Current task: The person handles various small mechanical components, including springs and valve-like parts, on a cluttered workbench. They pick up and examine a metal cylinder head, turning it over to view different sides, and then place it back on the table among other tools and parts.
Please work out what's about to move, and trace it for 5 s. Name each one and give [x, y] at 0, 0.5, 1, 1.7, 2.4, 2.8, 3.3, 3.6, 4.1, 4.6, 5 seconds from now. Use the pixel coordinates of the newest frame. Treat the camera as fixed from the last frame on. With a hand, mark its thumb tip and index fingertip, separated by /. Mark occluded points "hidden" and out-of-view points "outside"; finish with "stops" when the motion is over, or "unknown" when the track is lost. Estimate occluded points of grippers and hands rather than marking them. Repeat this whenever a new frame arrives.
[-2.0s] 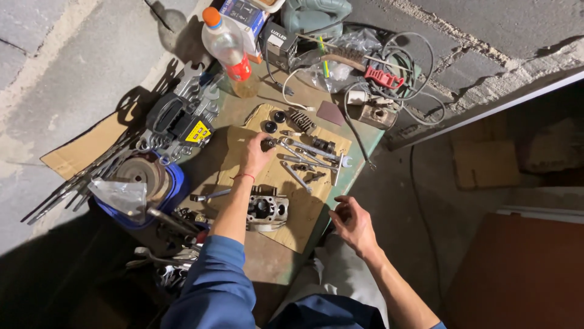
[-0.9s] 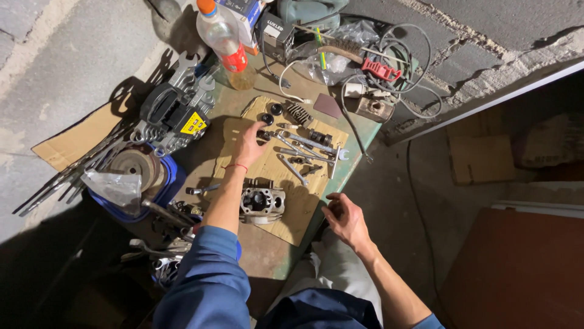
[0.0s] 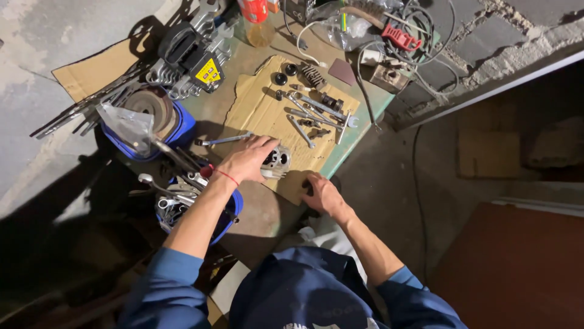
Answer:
finned metal cylinder head: [272, 161] [273, 162] [277, 157] [269, 161] [262, 171] [257, 174] [257, 180] [260, 192] [261, 192] [250, 204] [255, 215]
engine valve with long stem: hidden hidden hidden hidden [272, 169] [266, 174] [264, 180] [278, 195] [291, 193] hidden hidden
left hand: [262, 181]/[278, 142] [262, 184]/[284, 144] [263, 181]/[282, 137] [248, 169]/[251, 135] [209, 153]/[233, 146] [207, 160]/[223, 147] [205, 167]/[221, 151] [230, 198]/[233, 172] [260, 254]/[222, 179] [296, 260]/[224, 219] [307, 267]/[235, 239]
right hand: [302, 197]/[305, 184] [300, 196]/[306, 184] [302, 191]/[306, 183] [314, 186]/[292, 156] [271, 220]/[324, 144] [266, 224]/[314, 147] [269, 229]/[309, 147] [278, 244]/[310, 150] [295, 256]/[312, 143] [292, 262]/[301, 188] [304, 264]/[308, 189]

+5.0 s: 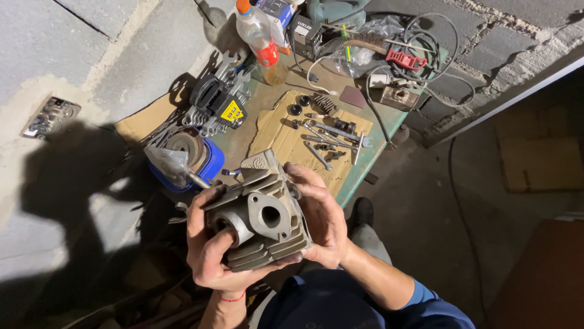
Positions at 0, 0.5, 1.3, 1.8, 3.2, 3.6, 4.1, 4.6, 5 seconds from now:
finned metal cylinder head: [258, 215] [272, 204] [249, 183] [245, 202] [247, 205] [233, 218] [229, 226] [245, 226] [249, 226]
engine valve with long stem: hidden hidden [280, 170] [262, 187] [272, 195] [261, 198] [291, 201] [297, 202] [302, 201]
left hand: [300, 253]/[230, 222] [312, 234]/[226, 201] [258, 223]/[223, 178] [205, 210]/[226, 172] [216, 230]/[215, 178] [207, 239]/[216, 178] [235, 252]/[224, 204] [264, 264]/[232, 219] [271, 261]/[235, 218]
right hand: [300, 253]/[298, 186] [310, 238]/[298, 189] [279, 236]/[295, 173] [251, 255]/[272, 187] [264, 296]/[288, 202] [278, 268]/[316, 165] [297, 227]/[308, 176] [301, 212]/[297, 192] [304, 210]/[301, 192]

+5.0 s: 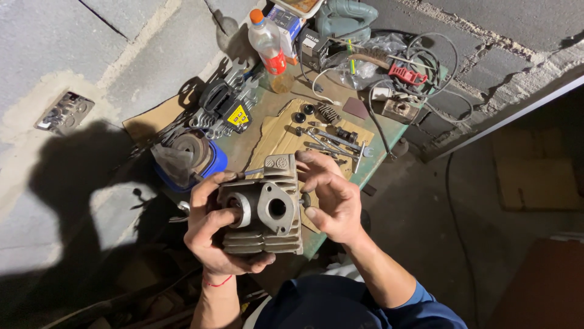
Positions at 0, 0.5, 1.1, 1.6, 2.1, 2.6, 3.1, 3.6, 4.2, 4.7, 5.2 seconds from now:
finned metal cylinder head: [261, 209] [256, 202] [254, 187] [281, 183] [294, 182] [295, 186] [299, 192] stops
engine valve with long stem: [305, 200] [304, 194] [312, 186] [322, 176] [326, 175] [330, 182] [327, 204] [311, 218] [309, 221] [338, 235] [342, 248]
left hand: [272, 255]/[239, 212] [265, 245]/[232, 200] [240, 208]/[231, 175] [297, 194]/[275, 176] [309, 198]/[294, 179] [311, 197]/[297, 175] [307, 181]/[298, 172] [309, 233]/[310, 221] [299, 232]/[290, 200] [320, 248]/[303, 213] [325, 263]/[310, 229]
right hand: [307, 209]/[305, 191] [306, 206]/[310, 186] [328, 198]/[329, 177] [344, 185]/[330, 175] [350, 177]/[327, 179] [353, 183]/[328, 176] [355, 200]/[342, 183] [325, 244]/[315, 211] [313, 232]/[315, 224] [340, 247]/[346, 228] [344, 260]/[349, 249]

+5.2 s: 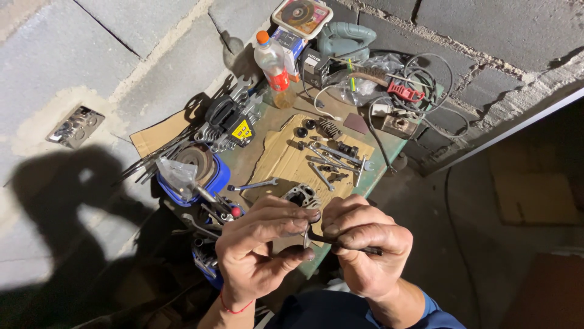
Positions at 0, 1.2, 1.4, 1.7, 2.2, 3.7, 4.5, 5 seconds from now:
finned metal cylinder head: [300, 198] [300, 198] [300, 198] [300, 198] [300, 198] [300, 198] [280, 213] [273, 203]
engine valve with long stem: [334, 241] [343, 269] [342, 269] [340, 269] [347, 272] [315, 197] [287, 173] [272, 156]
left hand: [317, 255]/[303, 222] [314, 258]/[308, 235] [314, 258]/[308, 235] [316, 259]/[306, 234] [315, 261]/[303, 241] [305, 224]/[287, 185] [298, 226]/[267, 202] [292, 226]/[274, 195]
right hand: [336, 253]/[341, 244] [340, 276]/[351, 267] [337, 274]/[348, 267] [335, 271]/[345, 264] [339, 280]/[350, 262] [320, 195]/[319, 196] [293, 176]/[291, 162] [320, 211]/[323, 205]

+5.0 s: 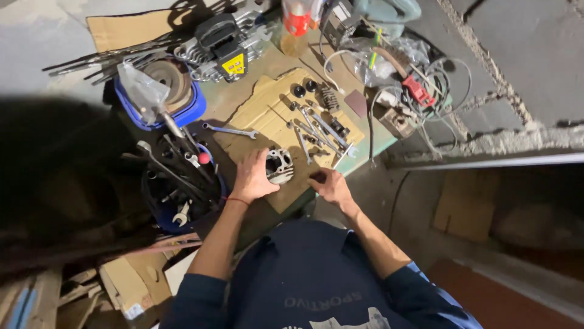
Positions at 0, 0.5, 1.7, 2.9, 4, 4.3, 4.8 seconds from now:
finned metal cylinder head: [277, 165] [305, 159] [415, 307] [317, 235] [308, 208] [322, 237] [308, 278]
left hand: [277, 186]/[267, 149] [308, 183]/[284, 148] [330, 261]/[261, 225] [311, 220]/[261, 184] [252, 174]/[266, 161] [258, 203]/[263, 169] [273, 237]/[246, 213]
right hand: [310, 180]/[314, 175] [301, 190]/[307, 146] [369, 276]/[372, 184] [324, 232]/[332, 165] [347, 193]/[310, 173] [359, 228]/[330, 170] [352, 285]/[324, 191]

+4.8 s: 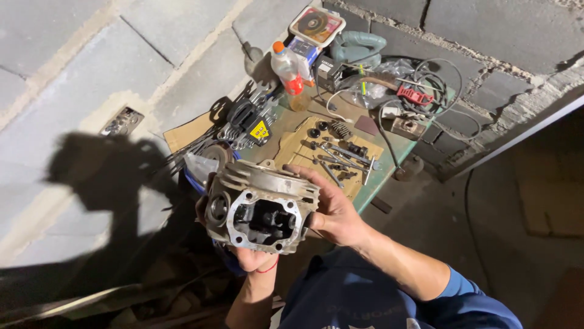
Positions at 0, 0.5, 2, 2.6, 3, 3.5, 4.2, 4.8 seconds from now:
finned metal cylinder head: [262, 208] [264, 217] [302, 203] [311, 197] [313, 194] [306, 189] [301, 201] [301, 200]
left hand: [271, 228]/[243, 211] [236, 244]/[258, 211] [293, 199]/[287, 186] [298, 193]/[299, 189] [326, 203]/[305, 170] [325, 197]/[295, 170] [312, 220]/[288, 179] [308, 221]/[289, 180]
right hand: [314, 222]/[290, 169] [320, 230]/[288, 172] [326, 203]/[319, 195] [330, 196]/[334, 199] [332, 200]/[339, 201] [342, 208]/[344, 213] [344, 193]/[348, 192] [338, 173]/[340, 170]

